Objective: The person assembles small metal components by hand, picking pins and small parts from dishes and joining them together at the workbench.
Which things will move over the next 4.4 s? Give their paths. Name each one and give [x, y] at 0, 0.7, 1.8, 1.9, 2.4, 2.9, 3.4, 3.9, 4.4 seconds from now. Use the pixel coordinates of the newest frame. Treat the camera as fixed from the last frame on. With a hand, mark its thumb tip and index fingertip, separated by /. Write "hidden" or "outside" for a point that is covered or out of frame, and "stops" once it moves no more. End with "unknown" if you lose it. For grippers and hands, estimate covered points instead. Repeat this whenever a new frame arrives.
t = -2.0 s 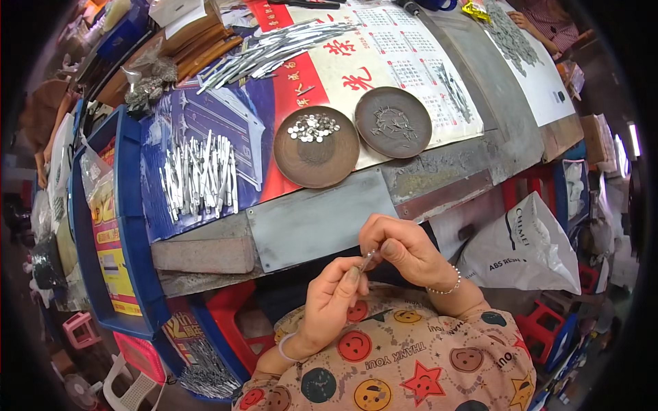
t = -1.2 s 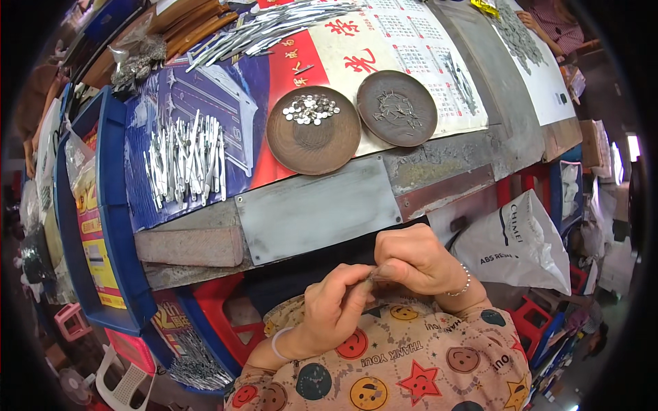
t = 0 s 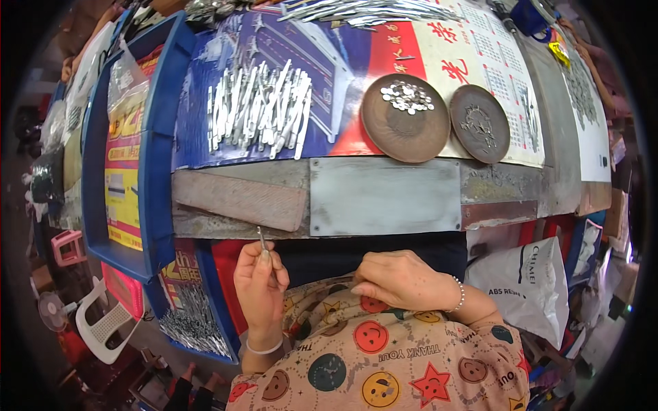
slim metal rod with hinge end: [262, 241] [272, 236] [339, 263] [354, 263] [357, 262] hidden hidden hidden hidden
left hand: [264, 253]/[268, 247] [268, 238]/[271, 240] [339, 270]/[339, 260] [350, 270]/[351, 260] [351, 273]/[357, 268] [340, 269]/[347, 258] [352, 252]/[353, 238] [335, 233]/[350, 238] [324, 236]/[373, 220]
right hand: [358, 293]/[371, 280] [364, 275]/[367, 264] [460, 242]/[463, 230] [500, 206]/[502, 198] [430, 139]/[428, 126] [411, 149]/[411, 145] [372, 135]/[369, 122] [409, 238]/[414, 230] [429, 253]/[428, 245]

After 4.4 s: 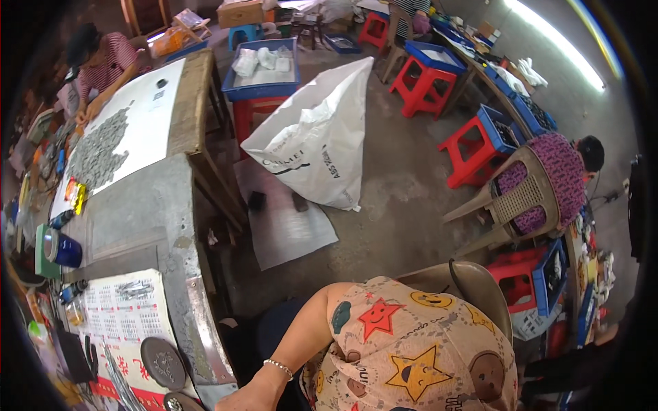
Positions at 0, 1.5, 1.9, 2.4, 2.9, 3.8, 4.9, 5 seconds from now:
left hand: outside outside outside outside outside [223, 410]/[211, 403] outside outside

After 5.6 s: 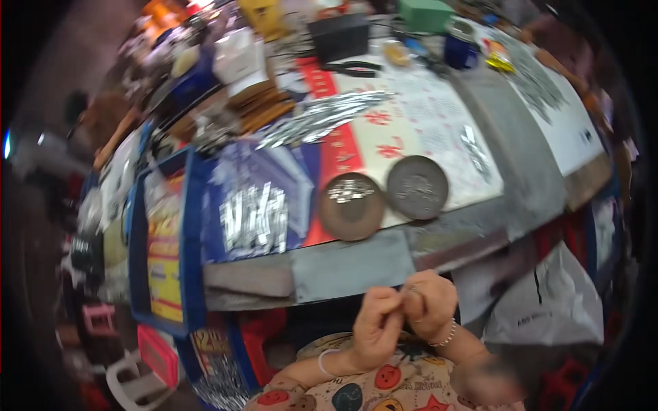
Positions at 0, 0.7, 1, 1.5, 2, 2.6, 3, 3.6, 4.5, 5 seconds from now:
slim metal rod with hinge end: [404, 294] [388, 297] [383, 301] [385, 307] [368, 320] [370, 320] [369, 318] [354, 308] [353, 300] [380, 309]
left hand: [397, 310]/[400, 299] [382, 312]/[383, 296] [377, 315]/[376, 300] [378, 322]/[377, 307] [365, 324]/[353, 318] [367, 328]/[359, 318] [368, 326]/[358, 319] [354, 327]/[340, 316] [353, 315]/[347, 311] [368, 320]/[365, 309]
right hand: [396, 295]/[408, 292] [401, 273]/[427, 240] [388, 290]/[395, 288] [401, 283]/[395, 294] [374, 285]/[397, 254] [352, 324]/[367, 296] [366, 291]/[404, 246] [359, 296]/[371, 284] [347, 309]/[364, 308] [354, 319]/[373, 305]

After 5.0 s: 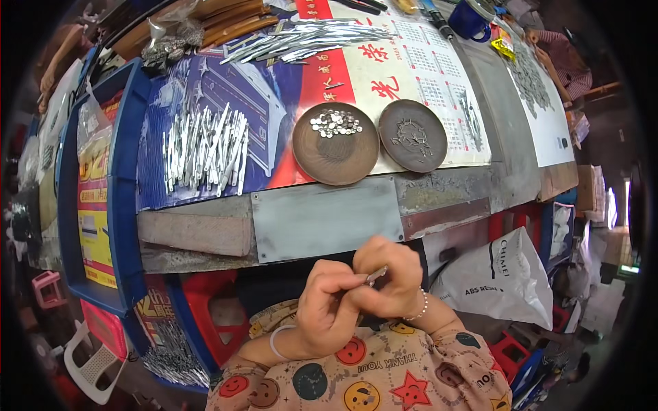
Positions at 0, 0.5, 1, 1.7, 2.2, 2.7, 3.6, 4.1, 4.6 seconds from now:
slim metal rod with hinge end: [374, 276] [372, 269] [372, 273] [207, 190] hidden hidden hidden hidden hidden
left hand: [357, 288]/[356, 276] [354, 282]/[353, 275] [358, 286]/[363, 274] [216, 198]/[219, 187] [194, 150]/[212, 134] outside [289, 353]/[302, 339] [384, 289]/[397, 274] [381, 244]/[378, 221]
right hand: [344, 289]/[367, 272] [374, 269]/[367, 270] [386, 260]/[386, 269] [368, 259]/[369, 254] [371, 261]/[379, 255] [475, 156]/[476, 154] [471, 120]/[476, 123] unknown

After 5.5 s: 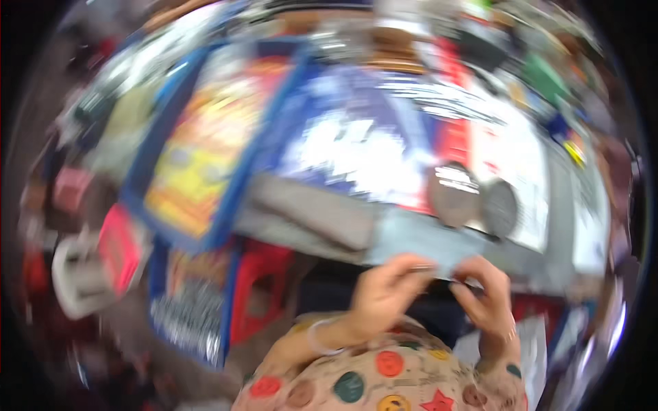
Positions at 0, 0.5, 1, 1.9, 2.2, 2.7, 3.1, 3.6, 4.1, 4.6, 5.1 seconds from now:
slim metal rod with hinge end: [422, 269] [406, 281] [411, 274] [439, 259] [437, 265] [434, 271] [440, 280] [438, 283] [439, 288] [441, 290] [436, 307]
short metal end piece: [487, 151] [487, 151] hidden hidden hidden [456, 270] [459, 282] [465, 280] [470, 280] [470, 281] [471, 287]
left hand: [425, 274]/[431, 266] [409, 288]/[416, 279] [412, 276]/[418, 272] [442, 271]/[442, 254] [436, 266]/[435, 259] [436, 275]/[436, 267] [438, 282]/[440, 278] [435, 276]/[436, 285] [437, 280]/[437, 290] [438, 283]/[440, 292] [435, 303]/[435, 305]
right hand: [458, 283]/[460, 272] [485, 167]/[485, 160] [453, 158]/[463, 153] [467, 264]/[470, 256] [454, 274]/[457, 263] [447, 280]/[442, 263] [452, 293]/[452, 281] [455, 290]/[458, 280] [461, 291]/[464, 281] [461, 293]/[466, 285] [464, 312]/[463, 296]

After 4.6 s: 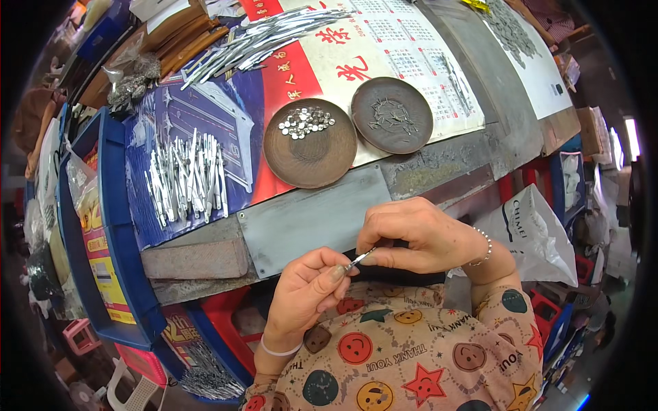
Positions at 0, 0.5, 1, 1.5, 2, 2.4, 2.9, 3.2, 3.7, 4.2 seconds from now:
slim metal rod with hinge end: [349, 267] [363, 280] [368, 273] hidden hidden hidden [364, 283] [359, 285] [363, 284] [362, 289]
short metal end piece: [363, 256] [374, 258] [384, 260] hidden hidden hidden hidden hidden [375, 273] hidden
left hand: [337, 265]/[351, 269] [357, 279]/[363, 276] [364, 278]/[367, 271] [378, 281]/[383, 297] [373, 293]/[381, 302] [370, 298]/[384, 301] [363, 286]/[384, 283] [354, 288]/[367, 285] [362, 291]/[368, 284] [359, 290]/[361, 288]
right hand: [373, 263]/[373, 249] [393, 279]/[379, 263] [389, 273]/[392, 253] [377, 288]/[389, 278] [368, 291]/[381, 285] [367, 290]/[384, 284] [363, 266]/[374, 271] [359, 277]/[376, 276] [376, 276]/[383, 279] [358, 279]/[363, 277]

